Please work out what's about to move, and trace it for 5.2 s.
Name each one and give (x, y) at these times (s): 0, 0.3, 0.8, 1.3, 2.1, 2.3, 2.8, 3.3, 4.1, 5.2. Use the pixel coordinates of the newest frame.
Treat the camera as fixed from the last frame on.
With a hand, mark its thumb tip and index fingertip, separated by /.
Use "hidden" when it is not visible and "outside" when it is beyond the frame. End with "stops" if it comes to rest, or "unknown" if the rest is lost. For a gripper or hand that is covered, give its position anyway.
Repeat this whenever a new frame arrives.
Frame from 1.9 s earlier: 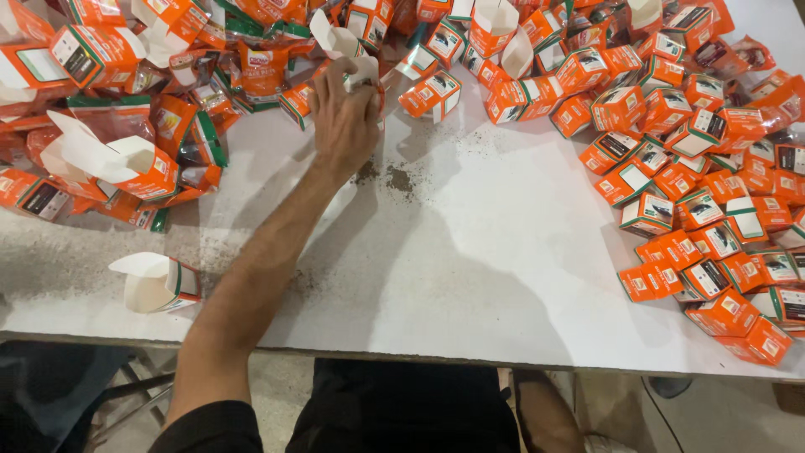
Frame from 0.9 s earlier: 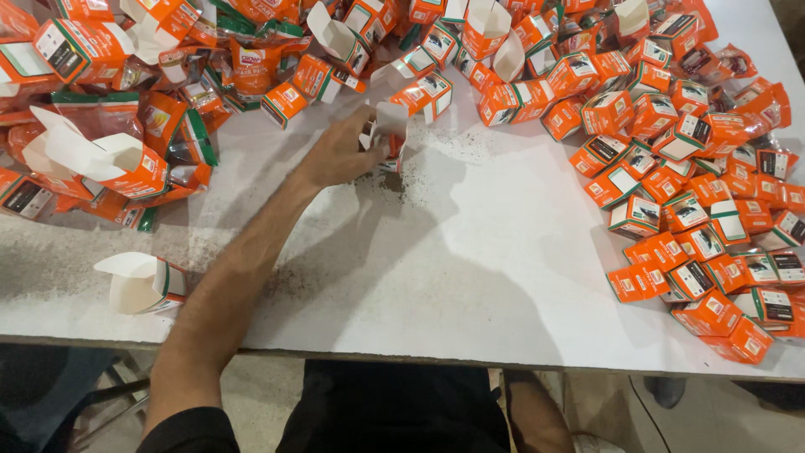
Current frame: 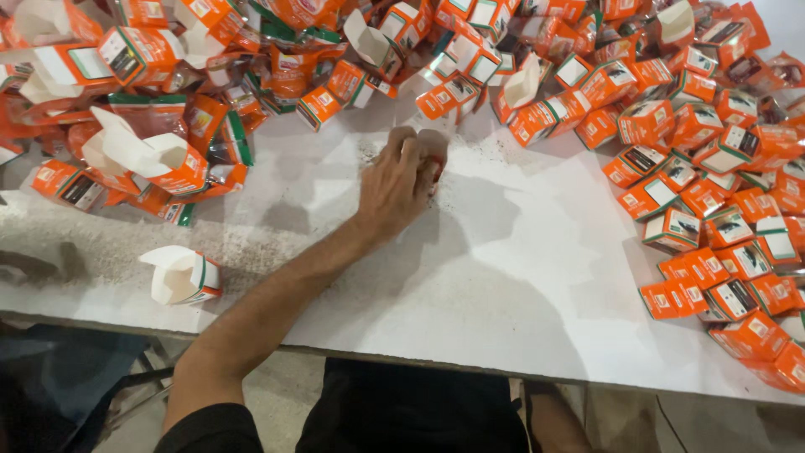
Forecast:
small orange carton: (429, 161) (434, 169) (435, 172) (434, 168) (433, 195) (438, 208) (438, 204) (438, 209) (433, 214) (446, 176)
left hand: (431, 168)/(421, 148) (443, 177)/(433, 158) (436, 169)/(427, 164) (434, 182)/(424, 179) (429, 192)/(433, 174) (427, 224)/(433, 191) (441, 226)/(442, 200) (437, 222)/(443, 205) (418, 222)/(426, 212) (434, 196)/(451, 174)

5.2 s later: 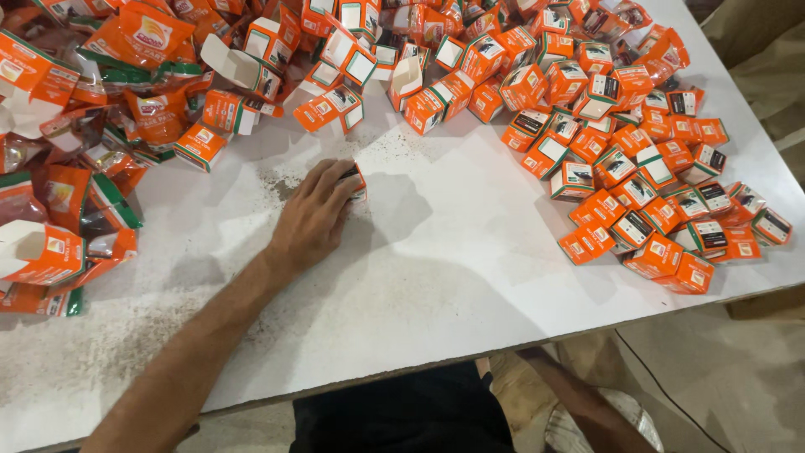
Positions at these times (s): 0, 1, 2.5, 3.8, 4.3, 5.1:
small orange carton: (353, 182) (353, 184) (352, 179) (364, 182) (365, 191) (376, 194)
orange and green plastic pouch: hidden hidden hidden (127, 84) (202, 109) (367, 189)
left hand: (349, 205)/(357, 179) (350, 208)/(357, 180) (350, 205)/(356, 176) (191, 99)/(144, 74) (215, 124)/(203, 106) (365, 200)/(367, 178)

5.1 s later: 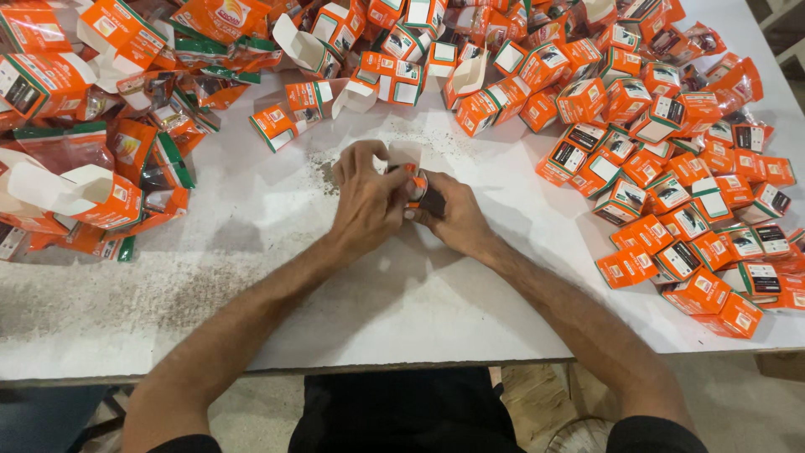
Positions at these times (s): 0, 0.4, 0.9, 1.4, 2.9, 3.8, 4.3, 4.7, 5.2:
small orange carton: (416, 189) (407, 191) (402, 195) (405, 196) (526, 127) stops
small orange carton: (274, 125) (274, 125) (274, 125) (274, 125) (392, 191) (409, 197) (403, 190) (402, 193) (396, 189)
orange and green plastic pouch: hidden hidden hidden hidden (249, 103) (399, 189) (398, 188) (401, 192) hidden
left hand: (406, 193)/(412, 172) (400, 183)/(404, 175) (397, 186)/(400, 182) (399, 209)/(405, 189) (277, 121)/(251, 95) (396, 193)/(392, 175) (393, 186)/(389, 163) (396, 185)/(397, 168) (394, 182)/(394, 174)
right hand: (403, 217)/(411, 176) (402, 215)/(423, 169) (403, 216)/(412, 186) (404, 213)/(426, 181) (392, 215)/(410, 175) (397, 221)/(400, 177) (395, 222)/(405, 173) (397, 218)/(414, 177) (400, 220)/(407, 186)

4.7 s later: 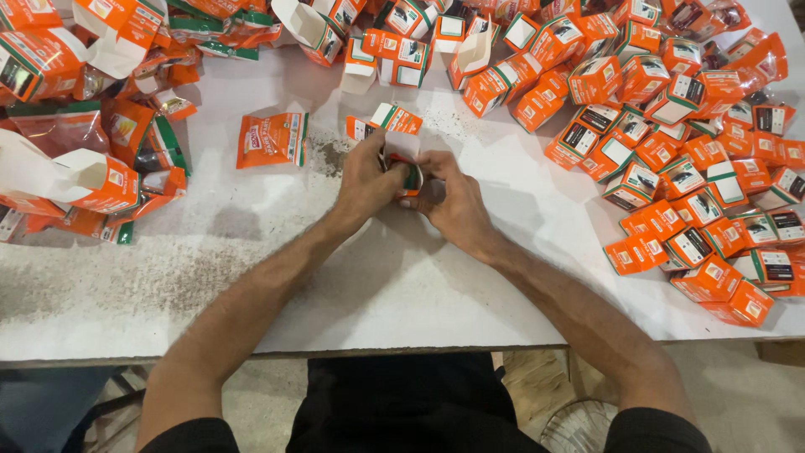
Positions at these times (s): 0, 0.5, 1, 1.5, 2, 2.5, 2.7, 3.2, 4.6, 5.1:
small orange carton: (406, 176) (400, 173) (405, 174) (411, 178) (507, 116) stops
small orange carton: (390, 122) (390, 122) (390, 122) (390, 122) (402, 165) (409, 184) (408, 187) (419, 178) (404, 178) (409, 178)
orange and green plastic pouch: (273, 140) (273, 140) (273, 140) (273, 140) (273, 140) (291, 137) (319, 131) (404, 183) hidden hidden
left hand: (400, 168)/(401, 150) (397, 165)/(398, 157) (400, 194)/(404, 164) (403, 201)/(407, 184) (384, 158)/(391, 131) (295, 163)/(302, 112) (321, 146)/(324, 115) (396, 199)/(412, 163) (400, 176)/(402, 161) (397, 195)/(403, 180)
right hand: (400, 202)/(418, 160) (404, 204)/(411, 169) (401, 196)/(434, 161) (406, 197)/(419, 171) (437, 161)/(463, 110) (402, 205)/(416, 145) (402, 213)/(409, 148) (410, 208)/(427, 169) (404, 203)/(416, 176) (403, 203)/(427, 164)

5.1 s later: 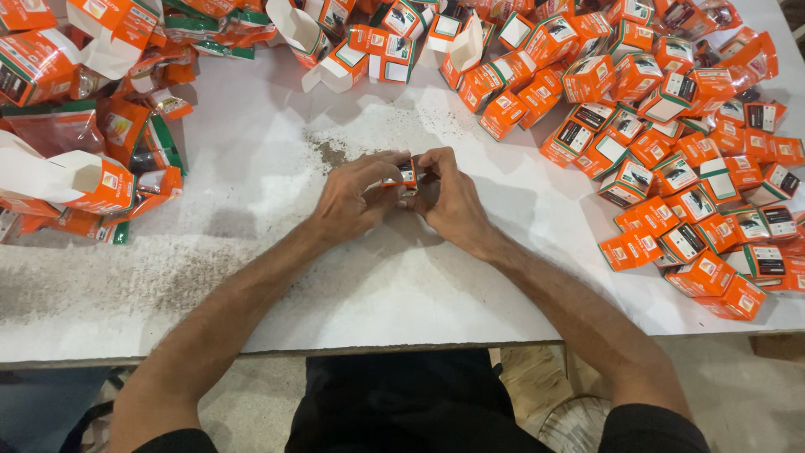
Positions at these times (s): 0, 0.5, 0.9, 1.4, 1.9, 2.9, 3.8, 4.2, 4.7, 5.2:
small orange carton: (405, 177) (410, 184) (579, 86) (495, 121) stops
small orange carton: (462, 53) (462, 53) (462, 53) (441, 128) (408, 160) (406, 162) (422, 179) (416, 170) (402, 166) (398, 167)
left hand: (394, 194)/(400, 179) (384, 199)/(397, 185) (419, 118)/(435, 85) (436, 149)/(441, 131) (259, 21)/(263, 1) (255, 92)/(277, 36) (407, 186)/(414, 159) (408, 183)/(408, 170) (399, 154)/(396, 148) (381, 148)/(401, 151)
right hand: (400, 202)/(423, 163) (404, 196)/(413, 141) (471, 145)/(469, 106) (435, 161)/(457, 104) (412, 183)/(419, 137) (410, 184)/(418, 137) (402, 202)/(408, 167) (402, 199)/(405, 149) (405, 194)/(426, 132) (409, 195)/(407, 158)

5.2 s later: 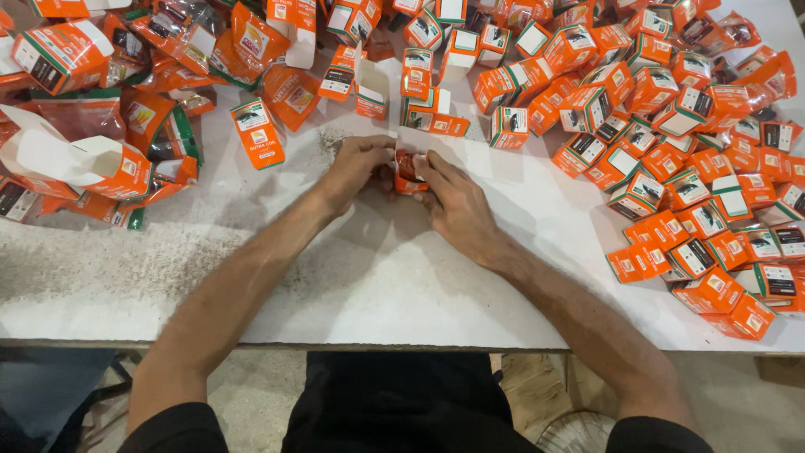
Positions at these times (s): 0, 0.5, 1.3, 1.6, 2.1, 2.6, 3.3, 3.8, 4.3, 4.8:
small orange carton: (410, 169) (411, 173) (422, 178) (424, 179) (513, 111) hidden hidden hidden hidden hidden
small orange carton: (430, 113) (430, 113) (430, 113) (430, 113) (430, 113) (486, 131) (417, 175) (437, 182) (429, 179) (425, 179)
orange and green plastic pouch: (289, 96) (289, 96) (289, 96) (289, 96) (289, 96) (289, 96) (302, 85) (417, 174) (416, 170) (411, 172)
left hand: (394, 150)/(413, 154) (410, 161)/(416, 149) (410, 185)/(412, 174) (405, 197)/(412, 179) (417, 159)/(430, 123) (451, 180)/(469, 130) (293, 109)/(297, 71) (409, 192)/(426, 163) (409, 170)/(401, 169) (401, 173)/(374, 131)
right hand: (419, 197)/(419, 160) (418, 198)/(427, 168) (414, 197)/(440, 169) (413, 197)/(438, 164) (499, 144)/(539, 105) (470, 153)/(468, 129) (410, 204)/(422, 161) (416, 205)/(422, 169) (407, 207)/(421, 174) (406, 208)/(420, 169)

